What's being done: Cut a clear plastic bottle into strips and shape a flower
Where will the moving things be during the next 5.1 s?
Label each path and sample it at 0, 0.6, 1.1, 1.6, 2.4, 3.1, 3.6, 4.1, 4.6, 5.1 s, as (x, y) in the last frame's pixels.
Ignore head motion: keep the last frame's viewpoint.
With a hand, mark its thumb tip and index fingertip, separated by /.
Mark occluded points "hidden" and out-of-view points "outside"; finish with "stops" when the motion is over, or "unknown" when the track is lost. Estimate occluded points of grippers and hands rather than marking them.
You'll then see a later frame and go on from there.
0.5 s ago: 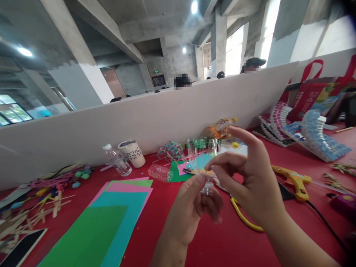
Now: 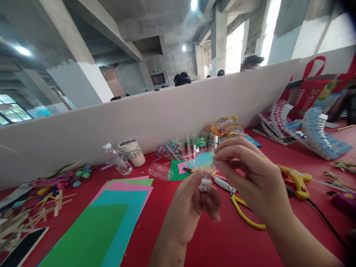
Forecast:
clear plastic bottle top cut into strips: (204, 172) (197, 171) (196, 170) (198, 168) (201, 169) (214, 174) (213, 174) (211, 174) (210, 172) (203, 172)
left hand: (198, 171)/(213, 183) (193, 169)/(210, 174) (194, 167)/(206, 183) (198, 168)/(206, 175) (195, 169)/(212, 177) (208, 175)/(223, 187) (207, 176)/(222, 186) (203, 173)/(219, 183) (201, 173)/(215, 185) (196, 170)/(211, 179)
right hand: (221, 162)/(217, 165) (215, 173)/(212, 176) (205, 173)/(201, 174) (210, 171)/(207, 154) (227, 162)/(220, 155) (244, 143)/(237, 134) (244, 142)/(238, 133) (247, 144)/(235, 132) (234, 169)/(227, 148) (219, 169)/(210, 156)

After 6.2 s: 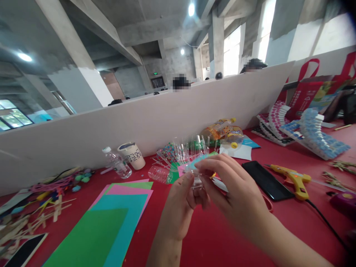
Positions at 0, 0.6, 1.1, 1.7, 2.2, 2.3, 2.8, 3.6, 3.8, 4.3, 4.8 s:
clear plastic bottle top cut into strips: (195, 174) (193, 172) (193, 172) (192, 171) (186, 173) (185, 173) (192, 172) (191, 176) (186, 177) (189, 180) (189, 183)
left hand: (193, 172)/(203, 187) (192, 171)/(199, 187) (191, 169)/(202, 182) (195, 174)/(201, 185) (194, 177)/(194, 164) (193, 176)/(193, 167) (199, 174)/(193, 165) (196, 181)/(196, 169) (191, 184)/(191, 169) (194, 186)/(195, 176) (191, 187)/(191, 188)
right hand: (207, 176)/(199, 175) (207, 177)/(195, 179) (202, 173)/(193, 167) (204, 175)/(197, 161) (220, 164)/(216, 164) (215, 160)/(213, 164) (212, 162)/(211, 163) (210, 157)/(208, 154) (208, 162)/(204, 156) (213, 162)/(211, 164) (220, 160)/(218, 156)

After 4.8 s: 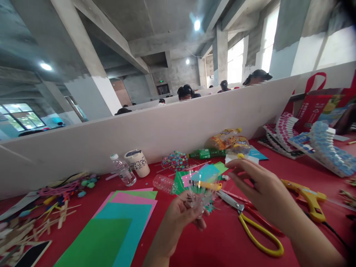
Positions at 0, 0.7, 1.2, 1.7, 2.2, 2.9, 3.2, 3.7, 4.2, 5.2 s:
clear plastic bottle top cut into strips: (199, 199) (201, 188) (196, 188) (192, 187) (192, 187) (192, 188) (192, 187) (193, 187) (192, 187) (195, 187)
left hand: (202, 203)/(201, 203) (209, 192)/(202, 188) (204, 191)/(196, 184) (198, 190)/(193, 185) (199, 194)/(192, 185) (199, 193)/(192, 185) (200, 191)/(193, 183) (199, 190)/(192, 184) (197, 192)/(190, 186) (201, 189)/(195, 184)
right hand: (232, 177)/(229, 172) (232, 193)/(223, 193) (226, 200)/(209, 200) (217, 204)/(203, 191) (222, 206)/(205, 196) (221, 208)/(205, 198) (221, 205)/(206, 198) (219, 208)/(201, 195) (215, 213)/(198, 193) (221, 207)/(204, 184)

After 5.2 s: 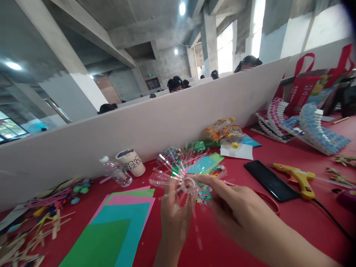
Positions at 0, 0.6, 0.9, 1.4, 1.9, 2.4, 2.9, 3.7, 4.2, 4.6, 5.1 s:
left hand: (194, 185)/(188, 180) (197, 184)/(186, 177) (197, 183)/(189, 176) (196, 187)/(194, 179) (194, 188)/(195, 178) (195, 191)/(195, 177) (193, 190)/(187, 176) (188, 189)/(182, 178) (191, 191)/(183, 173) (191, 188)/(188, 176) (192, 187)/(194, 180)
right hand: (216, 201)/(197, 180) (235, 195)/(221, 195) (246, 192)/(234, 195) (220, 206)/(219, 217) (220, 198)/(208, 202) (222, 200)/(205, 200) (220, 204)/(197, 189) (218, 211)/(190, 191) (214, 215)/(189, 201) (238, 204)/(220, 188) (222, 200)/(213, 202)

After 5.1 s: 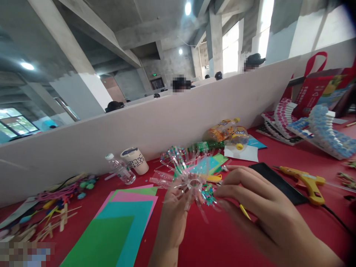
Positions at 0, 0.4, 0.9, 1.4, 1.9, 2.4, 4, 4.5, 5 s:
clear plastic bottle top cut into strips: (195, 183) (192, 186) (191, 186) (195, 186) (198, 185) (197, 185) (188, 189) (184, 186) (191, 186)
left hand: (196, 187)/(198, 180) (199, 188)/(192, 184) (198, 188)/(191, 183) (196, 188)/(196, 182) (197, 187)/(200, 180) (196, 188)/(197, 180) (194, 197)/(188, 179) unknown
right hand: (228, 201)/(218, 203) (224, 191)/(215, 192) (224, 194)/(212, 191) (222, 203)/(206, 193) (224, 202)/(209, 193) (223, 204)/(207, 190) (226, 213)/(202, 197) (219, 219)/(194, 200) unknown

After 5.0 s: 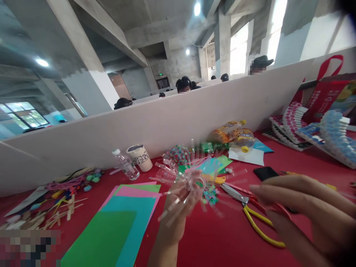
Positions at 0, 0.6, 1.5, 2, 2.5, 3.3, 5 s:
left hand: (199, 190)/(199, 182) (201, 189)/(207, 180) (199, 192)/(204, 188) (198, 191)/(201, 174) (197, 192)/(199, 175) (197, 191)/(198, 174) unknown

